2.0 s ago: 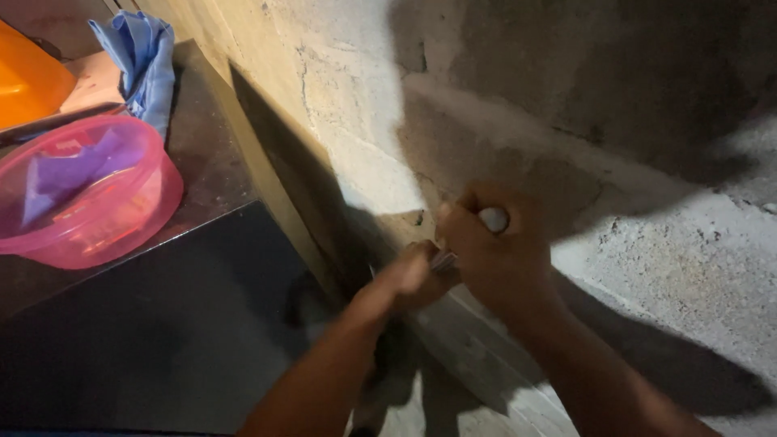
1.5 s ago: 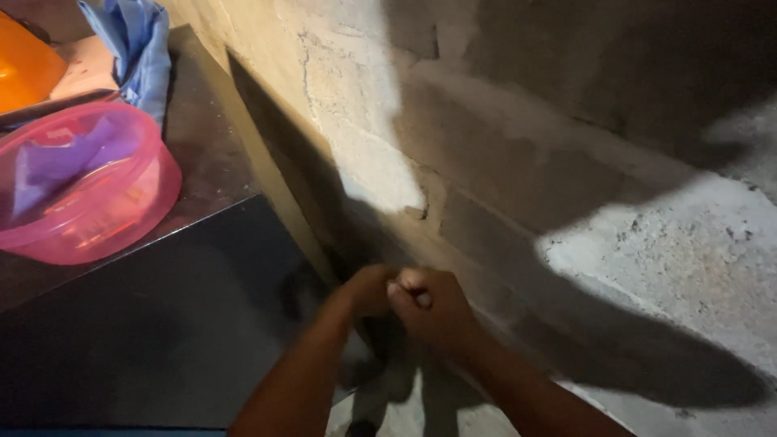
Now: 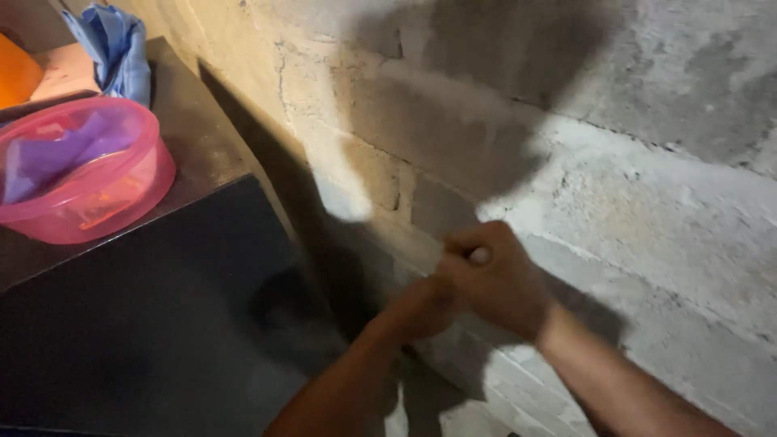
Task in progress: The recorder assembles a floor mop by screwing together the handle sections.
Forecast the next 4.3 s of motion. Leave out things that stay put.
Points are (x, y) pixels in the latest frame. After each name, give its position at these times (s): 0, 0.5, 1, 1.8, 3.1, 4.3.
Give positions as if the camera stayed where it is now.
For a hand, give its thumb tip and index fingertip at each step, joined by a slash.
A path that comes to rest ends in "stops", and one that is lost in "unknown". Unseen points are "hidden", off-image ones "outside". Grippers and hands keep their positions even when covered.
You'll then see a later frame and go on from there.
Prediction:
grey-handled broom with green head: (452, 277) (430, 333) (497, 415) outside outside outside
left hand: (456, 307)/(461, 302) (445, 338)/(444, 332) (509, 414)/(508, 400) outside outside/(515, 416) outside
right hand: (448, 263)/(461, 279) (449, 331)/(452, 354) (530, 426)/outside outside outside outside

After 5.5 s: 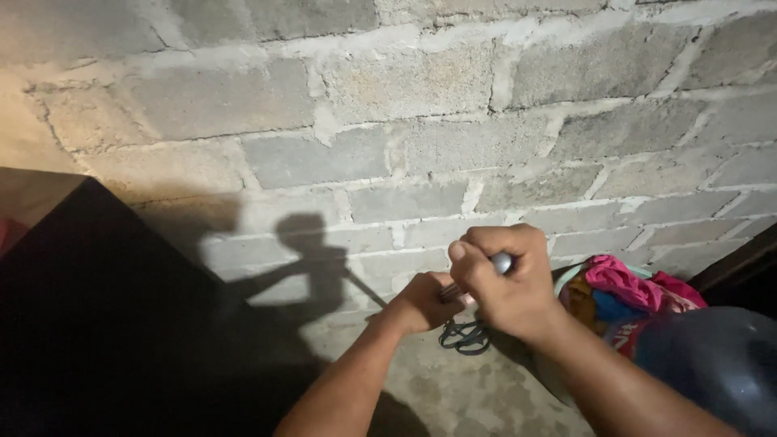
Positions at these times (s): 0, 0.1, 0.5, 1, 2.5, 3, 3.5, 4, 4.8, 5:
grey-handled broom with green head: (450, 293) (444, 299) (463, 295) (486, 289) (586, 297) (525, 289) (557, 326) (516, 301) (533, 322) (538, 311)
left hand: (470, 303)/(454, 307) (458, 306)/(455, 304) (465, 309)/(463, 303) (471, 323)/(466, 325) (585, 319)/(565, 328) (547, 318)/(553, 293) (562, 336)/(560, 314) (511, 314)/(496, 308) (526, 332)/(512, 326) (524, 329)/(523, 319)
right hand: (459, 248)/(484, 285) (442, 256)/(466, 291) (437, 283)/(474, 304) (470, 281)/(500, 308) (656, 221)/(677, 270) (526, 281)/(549, 302) (555, 284)/(583, 319) (521, 301)/(553, 315) (563, 301)/(585, 327) (535, 314)/(565, 326)

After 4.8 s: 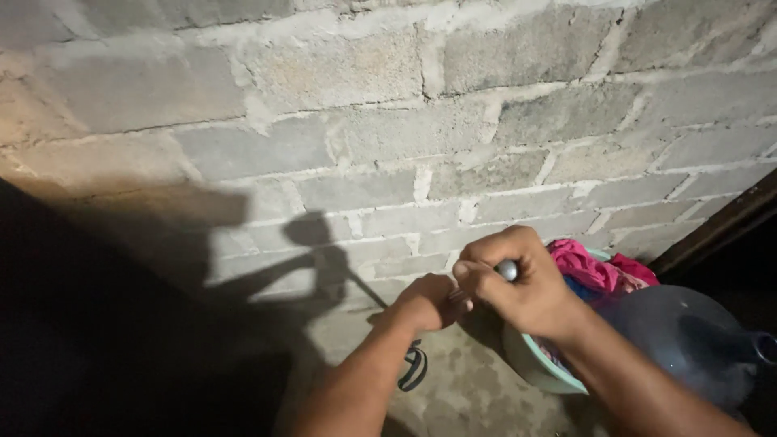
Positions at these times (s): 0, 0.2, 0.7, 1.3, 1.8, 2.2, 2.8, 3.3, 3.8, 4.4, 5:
grey-handled broom with green head: (458, 297) (466, 286) (452, 297) (426, 290) (407, 303) (435, 306) (441, 292) (420, 303) (449, 314) (525, 317) (556, 303)
left hand: (465, 308)/(453, 303) (463, 305)/(464, 295) (458, 312)/(448, 309) (423, 304)/(417, 295) (417, 314)/(413, 307) (442, 315)/(439, 309) (444, 313)/(438, 309) (435, 321)/(422, 319) (460, 331)/(448, 325) (524, 337)/(512, 325) (549, 322)/(548, 299)
right hand: (459, 272)/(483, 298) (443, 289)/(473, 298) (448, 272)/(474, 297) (399, 281)/(437, 296) (386, 293)/(411, 310) (421, 275)/(454, 302) (420, 277)/(449, 308) (412, 248)/(444, 278) (440, 273)/(463, 300) (549, 287)/(558, 305) (588, 259)/(603, 285)

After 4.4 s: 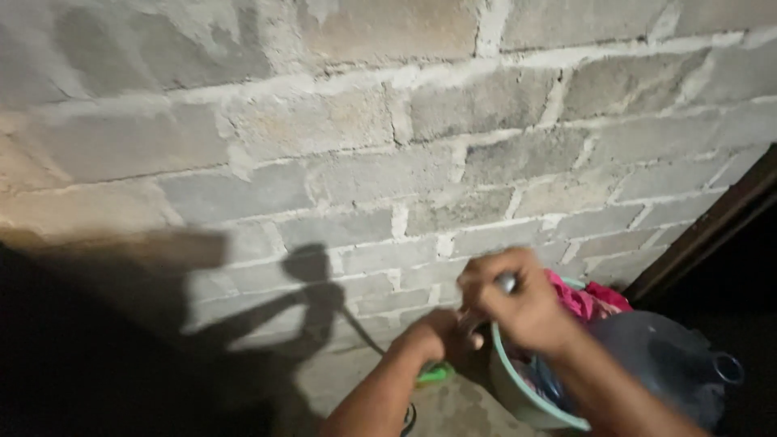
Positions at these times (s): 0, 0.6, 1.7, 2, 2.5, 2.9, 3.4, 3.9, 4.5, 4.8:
grey-handled broom with green head: (467, 323) (492, 308) (397, 339) (415, 361) (472, 342) (515, 375) outside outside outside outside
left hand: (476, 345)/(467, 336) (495, 330)/(496, 310) (410, 337)/(403, 325) (430, 376)/(423, 364) (491, 344)/(485, 329) (525, 376)/(516, 383) outside outside outside outside
right hand: (469, 288)/(478, 303) (500, 264)/(514, 285) (380, 314)/(414, 337) (393, 333)/(420, 348) (477, 319)/(491, 345) (514, 337)/(531, 371) outside outside outside outside

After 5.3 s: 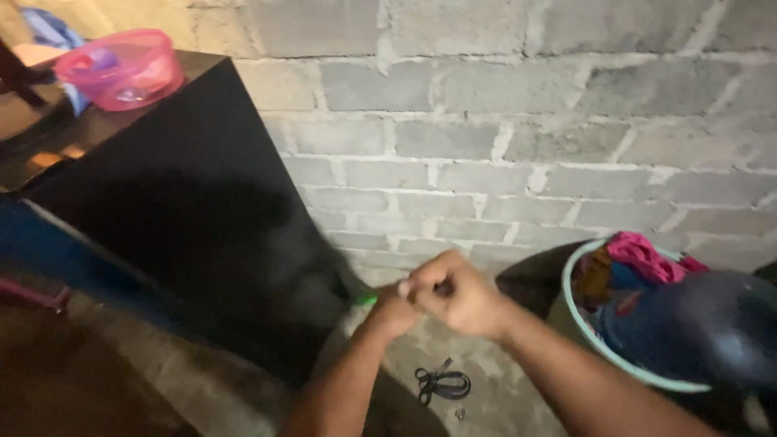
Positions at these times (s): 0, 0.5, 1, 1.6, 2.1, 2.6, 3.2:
grey-handled broom with green head: (415, 294) (498, 281) (403, 340) (380, 348) (414, 338) (481, 218) (466, 140)
left hand: (436, 294)/(436, 285) (515, 288)/(488, 292) (423, 320)/(419, 308) (395, 359)/(385, 358) (424, 347)/(417, 366) (491, 224)/(469, 238) (482, 124)/(468, 120)
right hand: (411, 287)/(433, 303) (497, 230)/(537, 259) (394, 361)/(410, 375) (375, 357)/(376, 339) (413, 345)/(429, 347) (490, 136)/(486, 136) (468, 68)/(474, 77)

